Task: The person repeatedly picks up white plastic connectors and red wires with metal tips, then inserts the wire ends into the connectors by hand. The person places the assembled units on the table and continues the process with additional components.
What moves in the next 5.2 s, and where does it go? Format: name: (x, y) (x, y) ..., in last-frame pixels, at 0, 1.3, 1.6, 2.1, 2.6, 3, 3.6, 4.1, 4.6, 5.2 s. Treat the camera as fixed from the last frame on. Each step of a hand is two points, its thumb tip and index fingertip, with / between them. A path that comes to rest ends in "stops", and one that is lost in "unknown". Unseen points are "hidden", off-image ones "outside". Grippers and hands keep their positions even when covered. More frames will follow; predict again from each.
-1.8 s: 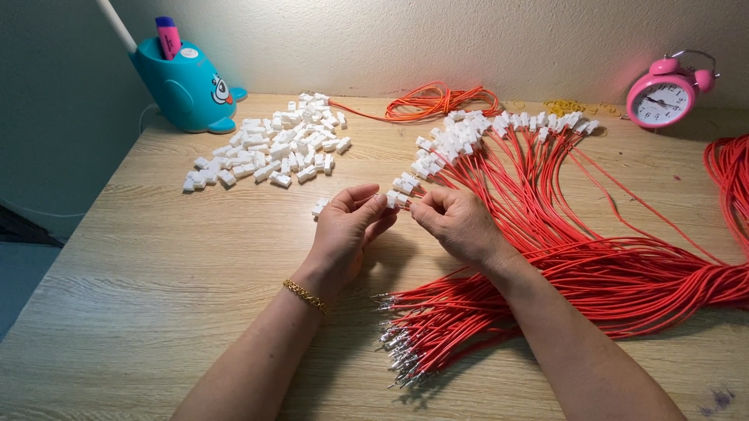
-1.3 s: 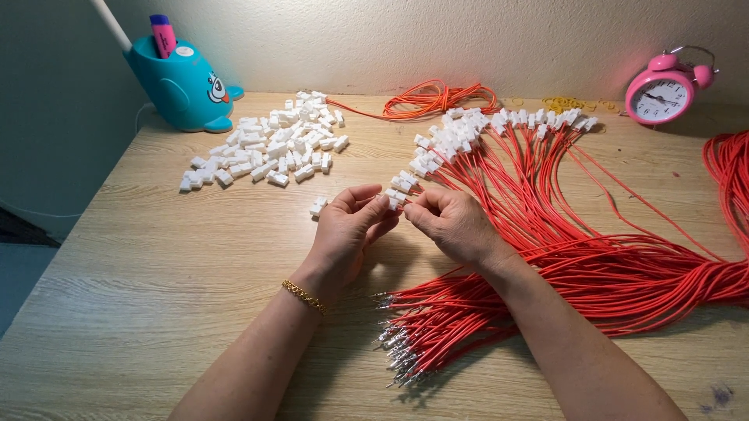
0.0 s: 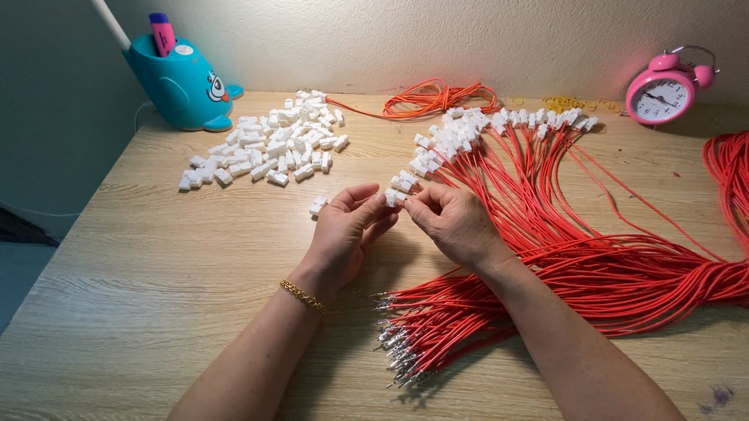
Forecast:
white plastic connector: (317, 206) (317, 206) (317, 206) hidden hidden hidden (356, 190) (373, 207) (375, 209) (379, 219)
red wire with metal tip: hidden hidden hidden hidden (424, 289) (427, 287) (426, 231) (439, 212) (438, 219) (436, 230)
left hand: (381, 193)/(377, 188) (390, 198)/(384, 192) (390, 198)/(386, 191) (329, 202)/(315, 179) (330, 203)/(329, 195) (339, 205)/(339, 196) (363, 195)/(362, 178) (384, 208)/(386, 192) (381, 215)/(387, 197) (403, 221)/(395, 209)
right hand: (410, 207)/(412, 214) (407, 210)/(410, 216) (406, 207)/(407, 213) (442, 198)/(446, 181) (451, 278)/(445, 278) (445, 279)/(448, 276) (440, 226)/(437, 227) (439, 214)/(439, 214) (433, 214)/(432, 219) (431, 229)/(429, 229)

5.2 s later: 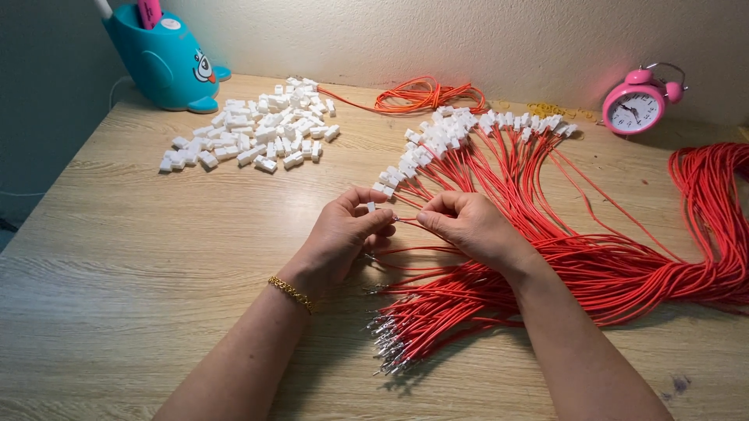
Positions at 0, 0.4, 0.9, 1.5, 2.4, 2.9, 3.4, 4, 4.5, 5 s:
white plastic connector: (371, 208) (376, 205) (376, 206) (379, 212) (395, 224) (395, 224) (379, 215) (359, 205) stops
red wire with metal tip: hidden hidden hidden hidden (442, 246) (442, 249) (439, 242) (425, 256) stops
left hand: (394, 211)/(386, 200) (398, 210)/(389, 191) (398, 212)/(389, 190) (400, 215)/(397, 203) (414, 217)/(409, 228) (411, 223)/(413, 227) (395, 206)/(393, 222) (386, 196)/(387, 200) (372, 200)/(374, 188) (382, 196)/(383, 195)
right hand: (421, 220)/(420, 221) (415, 234)/(414, 237) (420, 231)/(417, 233) (423, 223)/(416, 226) (405, 213)/(401, 211) (422, 197)/(419, 201) (423, 196)/(419, 203) (416, 214)/(415, 224) (415, 211)/(412, 213) (416, 206)/(414, 213)

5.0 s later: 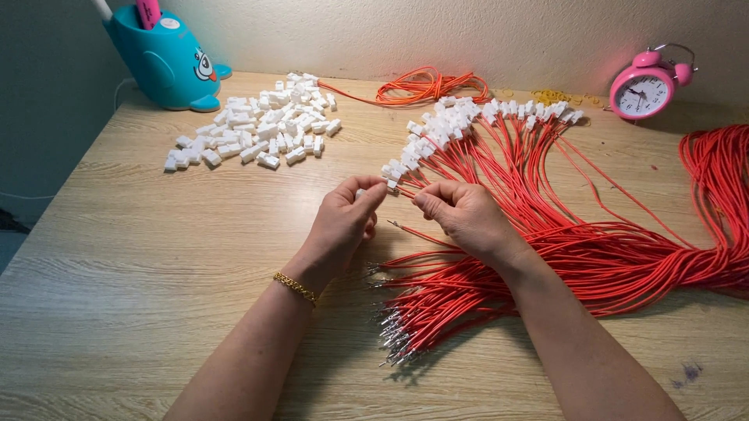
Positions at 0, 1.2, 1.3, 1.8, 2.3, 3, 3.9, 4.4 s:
white plastic connector: (362, 193) (381, 191) (383, 191) (385, 196) (394, 203) (401, 188) (384, 184) (384, 184)
left hand: (383, 188)/(385, 187) (369, 185)/(379, 178) (372, 186)/(383, 179) (374, 193)/(385, 182) (383, 196)/(392, 188) (379, 189)/(380, 175) (367, 189)/(367, 170) (366, 188)/(368, 170)
right hand: (418, 197)/(416, 204) (421, 191)/(419, 191) (423, 194)/(421, 194) (422, 202)/(422, 199) (417, 208)/(417, 205) (421, 195)/(419, 190) (421, 211)/(444, 176) (435, 189)/(443, 193)

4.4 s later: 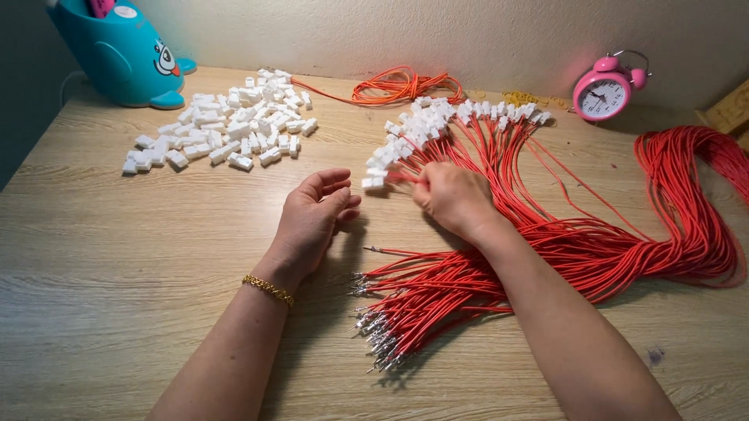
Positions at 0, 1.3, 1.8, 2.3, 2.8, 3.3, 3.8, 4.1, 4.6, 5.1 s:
pile of white plastic connectors: (233, 127) (233, 124) (230, 137) (231, 152) stops
white plastic connector: hidden hidden hidden hidden (339, 140) (366, 179) (363, 178) (370, 179) (375, 180) (378, 182)
red wire with metal tip: hidden (391, 253) (393, 253) (412, 245) (422, 188) (412, 193) stops
left hand: (347, 191)/(348, 172) (319, 96)/(300, 84) (317, 135)/(310, 124) (332, 146)/(321, 133) (351, 136)/(351, 128) (361, 178)/(362, 171) (360, 173)/(361, 168) (362, 168)/(366, 171) (370, 169)/(373, 177) (372, 171)/(374, 180)
right hand: (415, 191)/(423, 194) (381, 257)/(390, 254) (385, 259)/(392, 256) (400, 246)/(406, 250) (412, 189)/(407, 189) (402, 191)/(399, 189) (408, 190)/(409, 191) stops

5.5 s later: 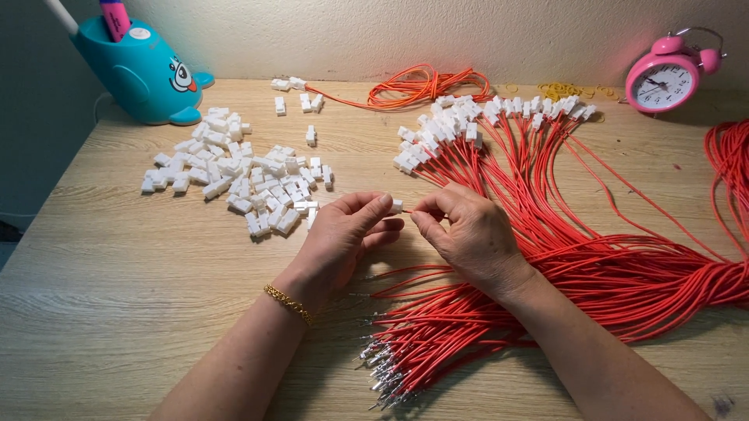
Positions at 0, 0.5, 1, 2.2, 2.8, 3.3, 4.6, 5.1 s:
white plastic connector: (394, 207) (400, 212) (443, 154) (443, 154) (443, 154) (443, 154) hidden hidden
red wire with metal tip: (427, 215) (434, 221) (464, 179) hidden hidden hidden hidden hidden
white plastic connector: hidden hidden hidden (364, 185) (384, 195) (389, 198) (469, 134) (469, 134)
red wire with metal tip: hidden hidden hidden (429, 205) (426, 208) (426, 209) (475, 167) hidden
left hand: (391, 193)/(391, 199) (399, 197)/(399, 205) (330, 180)/(326, 159) (353, 179)/(356, 174) (372, 188)/(375, 184) (378, 189)/(381, 187) (315, 199)/(303, 181) (319, 217)/(317, 204)
right hand: (416, 213)/(416, 213) (411, 216)/(411, 215) (461, 192)/(465, 170) (433, 206)/(426, 207) (426, 211)/(427, 207) (424, 210)/(427, 207) (474, 178)/(474, 167) (418, 279)/(428, 274)

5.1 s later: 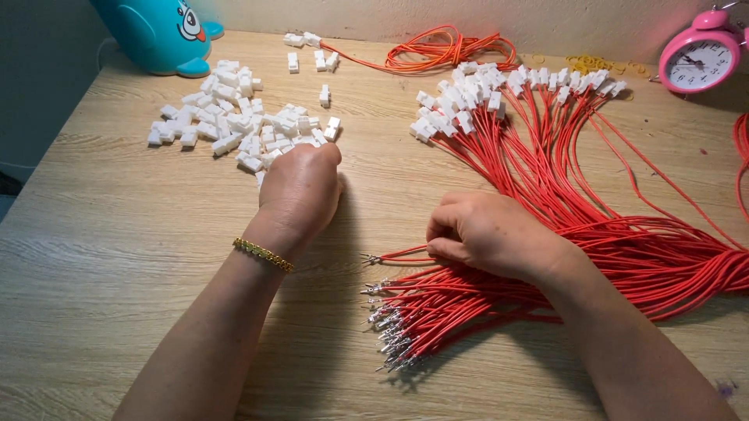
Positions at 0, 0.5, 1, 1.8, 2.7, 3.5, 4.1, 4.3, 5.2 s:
white plastic connector: hidden (384, 191) (384, 177) (390, 158) (405, 164) (408, 162) (411, 163) (414, 166) (419, 169)
red wire with metal tip: (412, 250) (425, 196) (447, 163) (440, 173) (440, 179) (442, 179) (444, 181) (446, 183) (450, 186)
red wire with metal tip: (411, 260) (422, 220) (423, 206) (411, 249) stops
left hand: (333, 180)/(330, 166) (394, 175)/(396, 163) (396, 162)/(392, 153) (383, 145)/(387, 142) (397, 148)/(394, 143) (401, 152)/(397, 142) (405, 153)/(399, 143) (409, 155)/(402, 146) (411, 160)/(404, 149)
right hand: (432, 247)/(443, 243) (438, 197)/(436, 200) (455, 163)/(451, 164) (449, 169)/(446, 187) (448, 171)/(445, 195) (442, 177)/(439, 188) (444, 183)/(447, 196) (445, 182)/(446, 196) (441, 181)/(439, 194)

